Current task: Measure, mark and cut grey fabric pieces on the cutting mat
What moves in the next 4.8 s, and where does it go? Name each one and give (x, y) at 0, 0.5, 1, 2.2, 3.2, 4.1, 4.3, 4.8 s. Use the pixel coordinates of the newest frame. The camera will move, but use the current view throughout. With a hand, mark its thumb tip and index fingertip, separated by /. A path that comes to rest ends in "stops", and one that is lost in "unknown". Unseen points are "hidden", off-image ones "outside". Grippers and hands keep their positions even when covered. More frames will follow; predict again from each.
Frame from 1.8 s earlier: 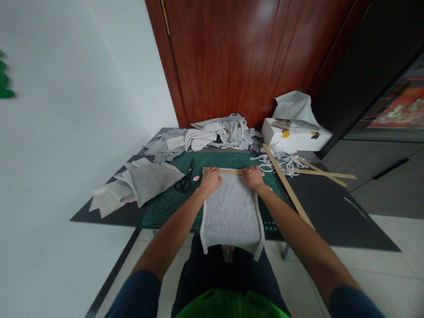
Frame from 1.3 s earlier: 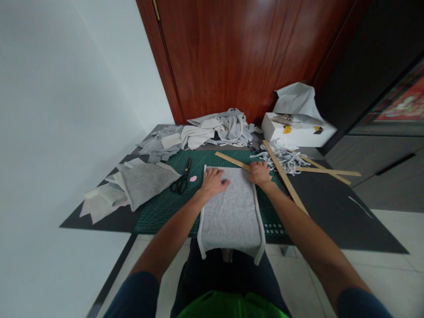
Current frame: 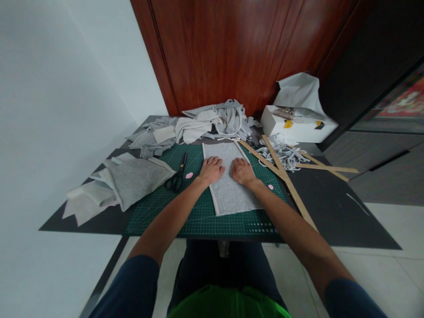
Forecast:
black scissors: (179, 175) (179, 175) (181, 167) (214, 180) (237, 175) (233, 175) (232, 175) (239, 166)
left hand: (223, 167)/(224, 161) (206, 174)/(207, 169) (189, 173)/(184, 169) (213, 172)/(213, 166) (211, 205)/(214, 196) (205, 207)/(206, 207) (208, 200)/(207, 204) (229, 183)/(231, 176)
right hand: (233, 167)/(232, 163) (234, 168)/(233, 165) (219, 180)/(216, 178) (215, 192)/(217, 187) (231, 182)/(240, 181) (232, 185)/(237, 183) (231, 185)/(235, 184) (242, 180)/(241, 170)

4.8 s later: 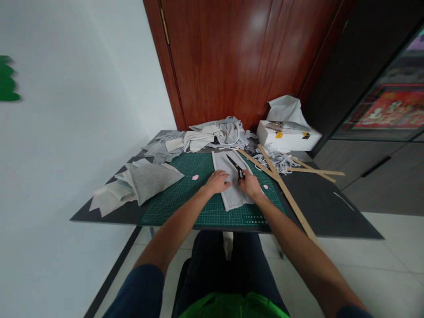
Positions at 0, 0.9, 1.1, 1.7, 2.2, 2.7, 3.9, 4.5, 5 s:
grey fabric piece: (233, 181) (226, 169) stops
black scissors: (238, 169) (230, 159) (232, 166) (232, 187) (227, 198) (220, 207) (215, 216) (214, 215) (214, 213)
left hand: (229, 184)/(231, 178) (222, 170)/(221, 164) (228, 180)/(228, 178) (213, 190)/(215, 190) (208, 191)/(210, 191) (206, 193)/(209, 191) (206, 192)/(208, 192) (206, 192)/(209, 192) (209, 186)/(208, 191)
right hand: (240, 181)/(240, 173) (232, 169)/(233, 162) (230, 175)/(234, 170) (228, 192)/(233, 192) (225, 197)/(226, 204) (219, 209)/(219, 217) (217, 220)/(216, 232) stops

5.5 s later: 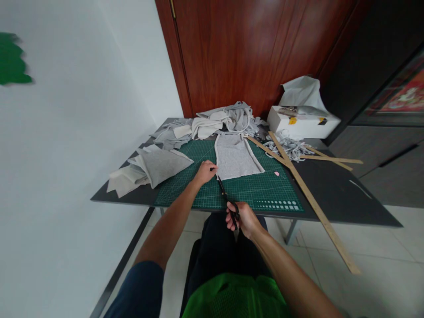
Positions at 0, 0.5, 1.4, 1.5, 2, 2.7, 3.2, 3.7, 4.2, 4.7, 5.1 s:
black scissors: (224, 195) (223, 192) (221, 188) (221, 188) (220, 187) (220, 185) (220, 185) (219, 184) stops
right hand: (225, 202)/(227, 211) (225, 200)/(225, 208) (223, 197)/(223, 203) (223, 196)/(223, 203) (222, 196)/(222, 203) (223, 192)/(222, 199) (223, 193)/(222, 200) (222, 191)/(221, 197) (222, 190)/(221, 197) (219, 190)/(219, 195) (219, 189)/(219, 195)

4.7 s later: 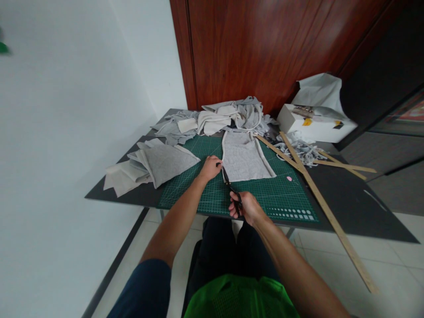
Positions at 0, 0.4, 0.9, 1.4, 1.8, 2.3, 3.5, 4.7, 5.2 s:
black scissors: (229, 185) (229, 183) (229, 183) (229, 183) (229, 182) (228, 181) (227, 177) (225, 173) (239, 170)
left hand: (221, 165)/(224, 165) (220, 165)/(224, 165) (220, 164)/(223, 165) (221, 160)/(224, 160) (220, 160)/(223, 160) (218, 159)/(222, 159) (219, 156)/(223, 156) (217, 156)/(221, 156) (216, 157)/(223, 153)
right hand: (230, 193)/(230, 200) (230, 192)/(230, 199) (228, 191)/(229, 198) (229, 191)/(230, 197) (230, 188)/(230, 195) (228, 185)/(229, 192) (227, 184)/(227, 189) (224, 179)/(224, 183) (237, 175)/(238, 181)

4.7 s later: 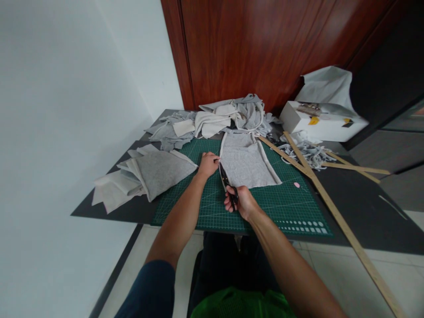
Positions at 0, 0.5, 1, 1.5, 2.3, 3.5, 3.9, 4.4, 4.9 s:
grey fabric piece: (244, 161) (244, 162) (246, 164) (256, 171) stops
black scissors: (226, 182) (242, 178) (264, 161) (273, 168) (251, 196) (245, 193) (244, 191) (243, 189) (240, 187)
left hand: (216, 161)/(221, 160) (216, 162)/(223, 157) (222, 167)/(226, 163) (234, 170)/(231, 172) (226, 170)/(229, 169) (225, 171)/(228, 169) (225, 171)/(228, 169) (225, 171)/(228, 170) (228, 164)/(227, 169)
right hand: (226, 188)/(226, 194) (240, 185)/(241, 191) (256, 169)/(258, 171) (265, 180)/(267, 182) (253, 206)/(257, 217) (247, 200)/(249, 211) (245, 200)/(247, 210) (243, 199)/(245, 207) (242, 198)/(244, 205)

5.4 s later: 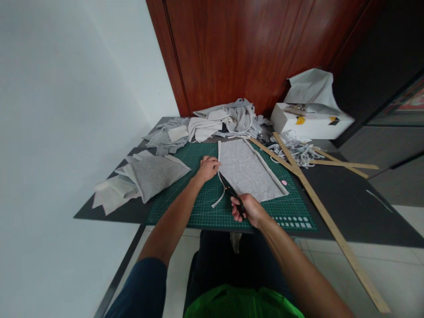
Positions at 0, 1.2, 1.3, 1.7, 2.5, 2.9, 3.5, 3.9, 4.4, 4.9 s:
black scissors: (228, 187) (226, 184) (225, 182) (224, 180) (224, 180) (223, 178) (221, 175) (220, 174) stops
left hand: (217, 166)/(222, 166) (214, 166)/(217, 165) (214, 166)/(217, 165) (214, 166)/(216, 166) (213, 160)/(218, 160) (212, 160)/(215, 159) (212, 160)/(215, 159) (212, 160)/(214, 160) (212, 160)/(214, 160) (214, 153)/(214, 154)
right hand: (231, 199)/(232, 205) (227, 191)/(227, 197) (226, 190)/(227, 197) (224, 188)/(225, 194) (224, 190)/(224, 194) (225, 185)/(224, 191) (222, 183)/(222, 188) (221, 182)/(221, 186) stops

